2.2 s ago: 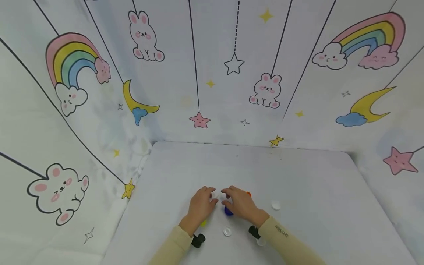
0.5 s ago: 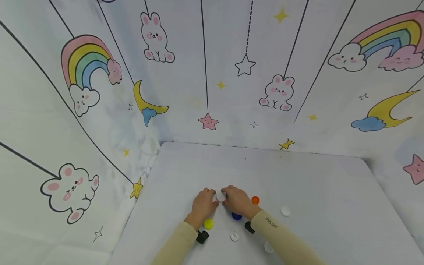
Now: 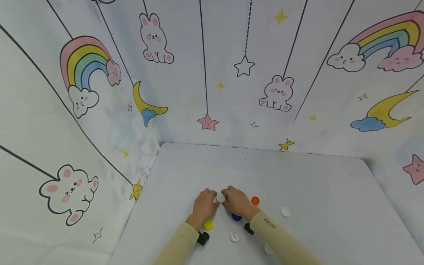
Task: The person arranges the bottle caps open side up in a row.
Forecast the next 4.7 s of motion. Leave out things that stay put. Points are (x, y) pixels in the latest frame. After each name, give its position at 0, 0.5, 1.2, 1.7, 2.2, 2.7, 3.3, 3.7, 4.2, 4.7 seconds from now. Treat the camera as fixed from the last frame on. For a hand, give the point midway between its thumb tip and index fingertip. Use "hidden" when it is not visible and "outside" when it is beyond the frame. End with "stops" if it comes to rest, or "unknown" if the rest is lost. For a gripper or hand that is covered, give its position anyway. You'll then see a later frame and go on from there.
white bottle cap: (221, 197) (221, 197) (221, 191) (221, 189) (220, 188) (221, 189) (221, 190) (221, 189) (220, 190) (219, 195)
left hand: (218, 200) (219, 200) (220, 194) (220, 192) (220, 189) (219, 188) (219, 187) (219, 189) (218, 190) (217, 196)
right hand: (223, 199) (223, 199) (223, 194) (222, 191) (222, 189) (222, 189) (221, 191) (222, 190) (221, 191) (220, 197)

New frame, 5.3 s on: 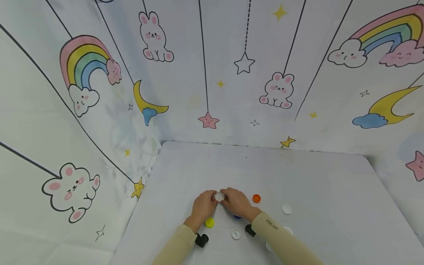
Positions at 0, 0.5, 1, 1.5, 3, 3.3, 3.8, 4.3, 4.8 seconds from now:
yellow bottle cap: (210, 222) (210, 222) (210, 222) (210, 222) (208, 219) (208, 216) (209, 215) (207, 212) (207, 211)
left hand: (218, 198) (218, 199) (215, 200) (211, 209) (208, 222) (209, 218) (209, 217) (207, 214) (207, 213)
right hand: (222, 198) (222, 198) (223, 198) (216, 209) (211, 221) (210, 217) (210, 216) stops

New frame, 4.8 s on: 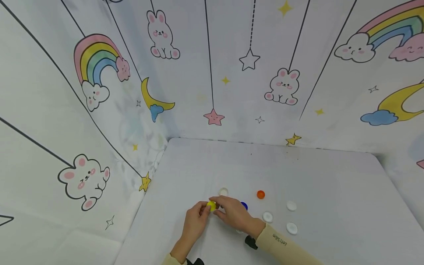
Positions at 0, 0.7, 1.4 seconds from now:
left hand: (212, 207) (213, 209) (212, 216)

